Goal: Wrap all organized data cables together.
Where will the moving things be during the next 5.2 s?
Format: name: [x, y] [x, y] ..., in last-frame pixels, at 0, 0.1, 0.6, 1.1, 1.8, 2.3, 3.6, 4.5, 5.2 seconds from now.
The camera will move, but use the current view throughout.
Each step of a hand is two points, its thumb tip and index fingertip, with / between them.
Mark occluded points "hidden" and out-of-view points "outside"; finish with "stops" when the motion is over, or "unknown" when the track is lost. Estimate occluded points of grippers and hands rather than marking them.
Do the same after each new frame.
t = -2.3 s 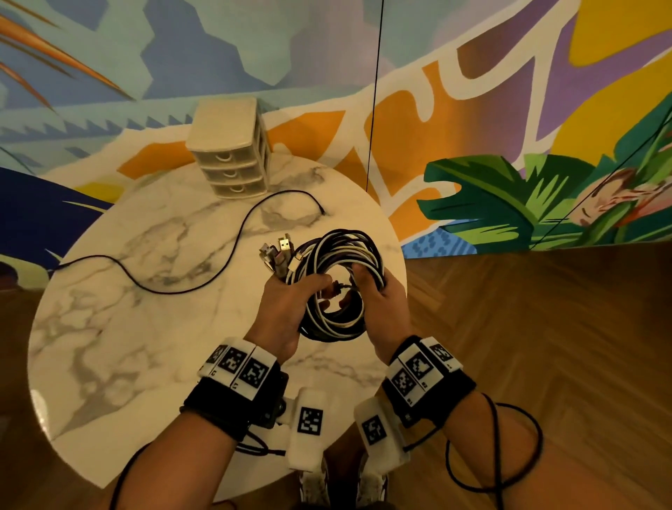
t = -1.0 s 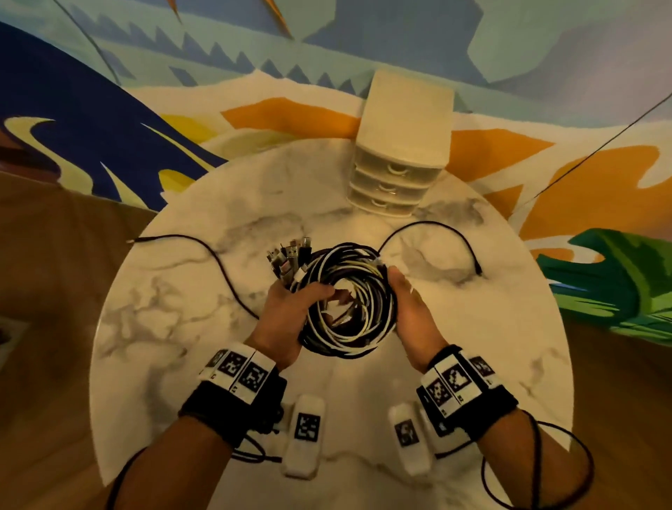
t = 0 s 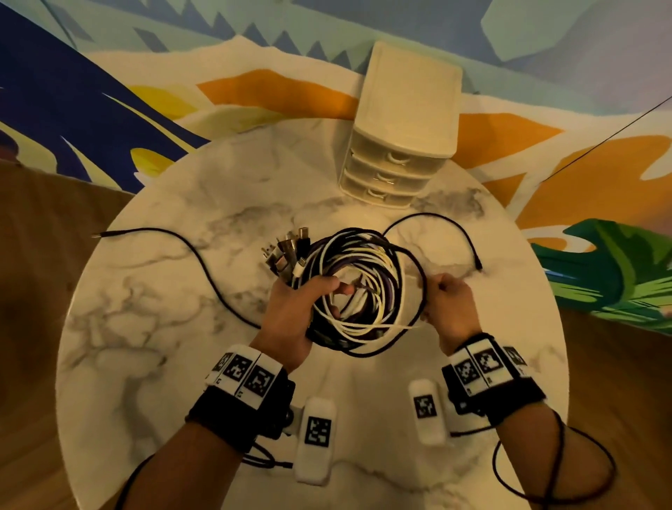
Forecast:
bundle of black and white data cables: [352, 289] [362, 297] [342, 290] [350, 267] [363, 294] [364, 302] [343, 284] [347, 290] [372, 296]
left hand: [333, 280]/[336, 260] [341, 287]/[349, 266] [324, 282]/[324, 264] [336, 267]/[335, 248] [345, 289]/[350, 270] [345, 294]/[353, 279] [352, 281]/[356, 266] [334, 283]/[332, 271] [350, 288]/[362, 264]
right hand: [420, 272]/[415, 290] [403, 258]/[401, 278] [414, 255]/[401, 266] [392, 314]/[394, 329] [441, 232]/[420, 236] [393, 291]/[386, 297] [354, 273]/[357, 278] [368, 263]/[389, 263] [386, 279]/[372, 276]

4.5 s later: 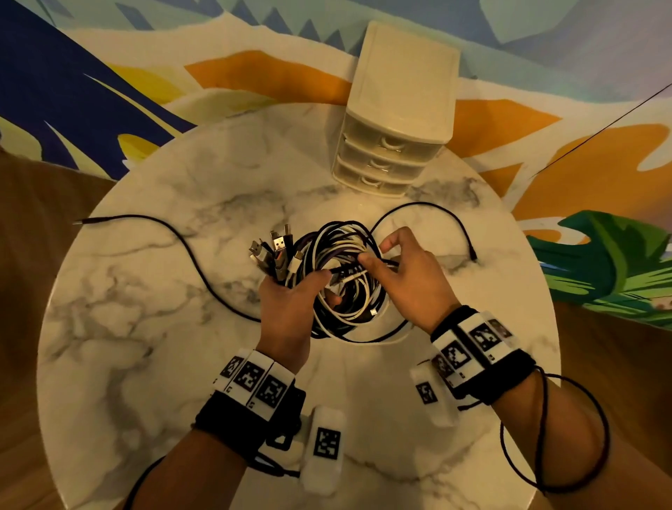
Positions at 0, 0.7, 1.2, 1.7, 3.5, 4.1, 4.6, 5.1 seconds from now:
bundle of black and white data cables: [338, 279] [363, 285] [362, 290] [361, 291] [356, 288] [357, 297] [359, 302] [366, 304]
left hand: [324, 272]/[322, 260] [340, 276]/[353, 252] [340, 281]/[345, 261] [341, 285]/[330, 227] [338, 285]/[346, 268] [343, 292]/[351, 273] [344, 294]/[354, 279] [354, 298]/[360, 269]
right hand: [359, 252]/[382, 252] [378, 268]/[364, 265] [371, 260]/[361, 263] [383, 264]/[375, 264] [367, 284]/[363, 277] [366, 297]/[359, 286] [373, 304]/[361, 293] [376, 257]/[352, 263]

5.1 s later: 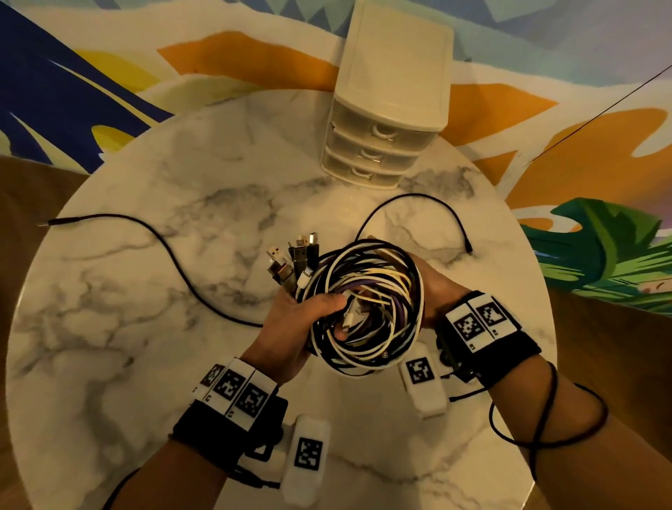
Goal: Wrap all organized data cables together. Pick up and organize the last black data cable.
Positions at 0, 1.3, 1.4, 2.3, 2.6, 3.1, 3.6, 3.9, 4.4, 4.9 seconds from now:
bundle of black and white data cables: [360, 305] [339, 274] [340, 273] [332, 229] [313, 231] [362, 325] [324, 365] [402, 405] outside outside
left hand: [347, 301]/[353, 268] [322, 275]/[324, 260] [329, 273]/[330, 256] [321, 233]/[314, 212] [304, 234]/[296, 212] [357, 320]/[356, 288] [324, 346]/[326, 318] [400, 350]/[405, 346] outside outside
right hand: [369, 254]/[344, 261] [395, 232]/[344, 253] [369, 241]/[343, 254] [382, 191]/[353, 213] [372, 219]/[358, 235] [368, 272]/[355, 283] [324, 326]/[318, 313] [427, 365]/[408, 341] outside outside

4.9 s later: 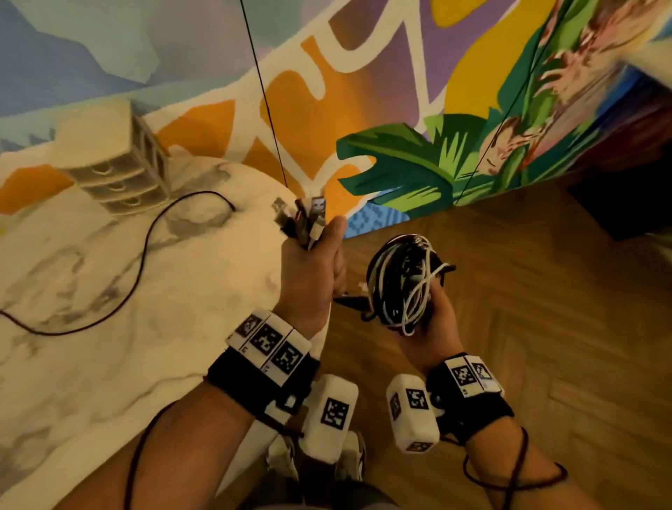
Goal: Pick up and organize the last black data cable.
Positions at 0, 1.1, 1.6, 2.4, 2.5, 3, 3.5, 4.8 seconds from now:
bundle of black and white data cables: [397, 284] [378, 302] [333, 294] [330, 300] [324, 301] [292, 288] [308, 281] [418, 262]
single black data cable: [84, 327] [84, 327] [121, 308] [223, 375] [228, 378] [265, 386] [274, 324] [387, 255]
left hand: [342, 221]/[327, 258] [365, 246]/[354, 213] [129, 309]/[116, 300] [172, 284]/[159, 286] [131, 301]/[130, 301] [279, 313]/[273, 308] [289, 247]/[296, 254] [508, 130]/[454, 138]
right hand: [424, 276]/[392, 266] [357, 227]/[360, 240] [325, 224]/[336, 236] [318, 246]/[329, 256] [313, 249]/[322, 257] [267, 272]/[259, 292] [284, 268]/[289, 289] [433, 332]/[434, 342]

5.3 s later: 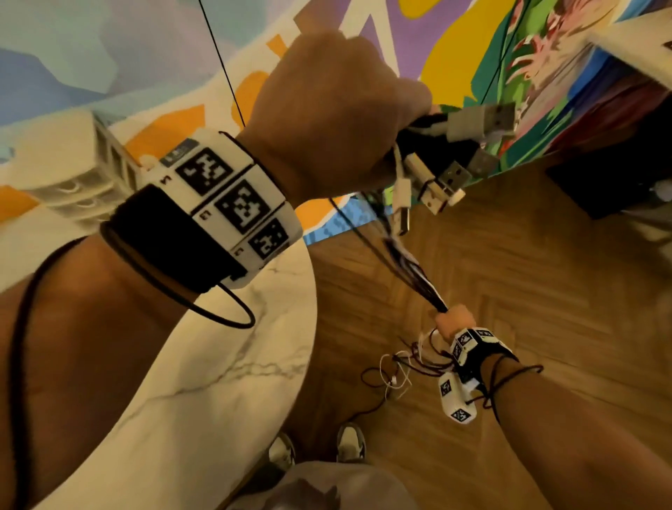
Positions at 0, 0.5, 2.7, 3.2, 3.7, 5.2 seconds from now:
bundle of black and white data cables: [404, 258] [366, 271] [284, 311] [298, 306] [310, 306] [386, 233]
left hand: [422, 120]/[384, 127] [420, 179]/[400, 205] unknown
right hand: [434, 310]/[442, 323] [358, 279]/[345, 249] [247, 180]/[268, 217] [293, 143]/[282, 146] [308, 183]/[293, 188] [464, 267]/[462, 276]

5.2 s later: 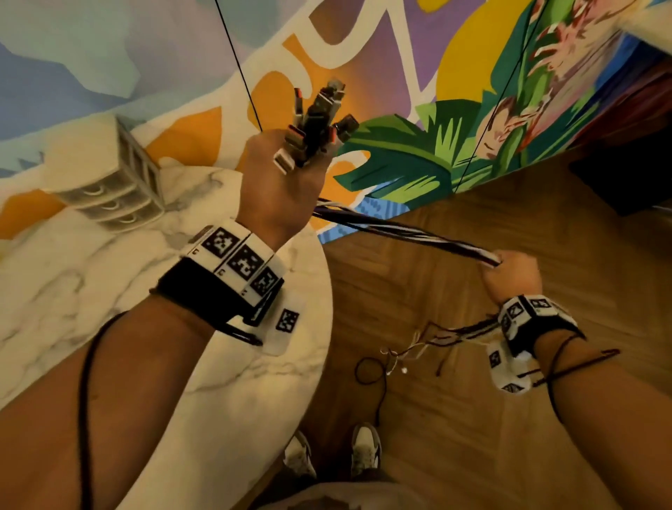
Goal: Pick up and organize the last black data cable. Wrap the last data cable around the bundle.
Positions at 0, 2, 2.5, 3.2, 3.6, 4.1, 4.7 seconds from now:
bundle of black and white data cables: [404, 232] [244, 253] [217, 259] [190, 266] [202, 258] [172, 252] [156, 243]
left hand: [332, 130]/[325, 158] [185, 151]/[185, 185] [163, 233]/[156, 248] [190, 249]/[193, 272] [192, 224]/[201, 230] [183, 229]/[197, 253] [126, 205]/[109, 239]
right hand: [485, 267]/[482, 276] [271, 270]/[292, 280] [258, 239]/[278, 267] [193, 238]/[206, 280] [199, 248]/[193, 280] [170, 251]/[185, 269] [185, 315]/[198, 319]

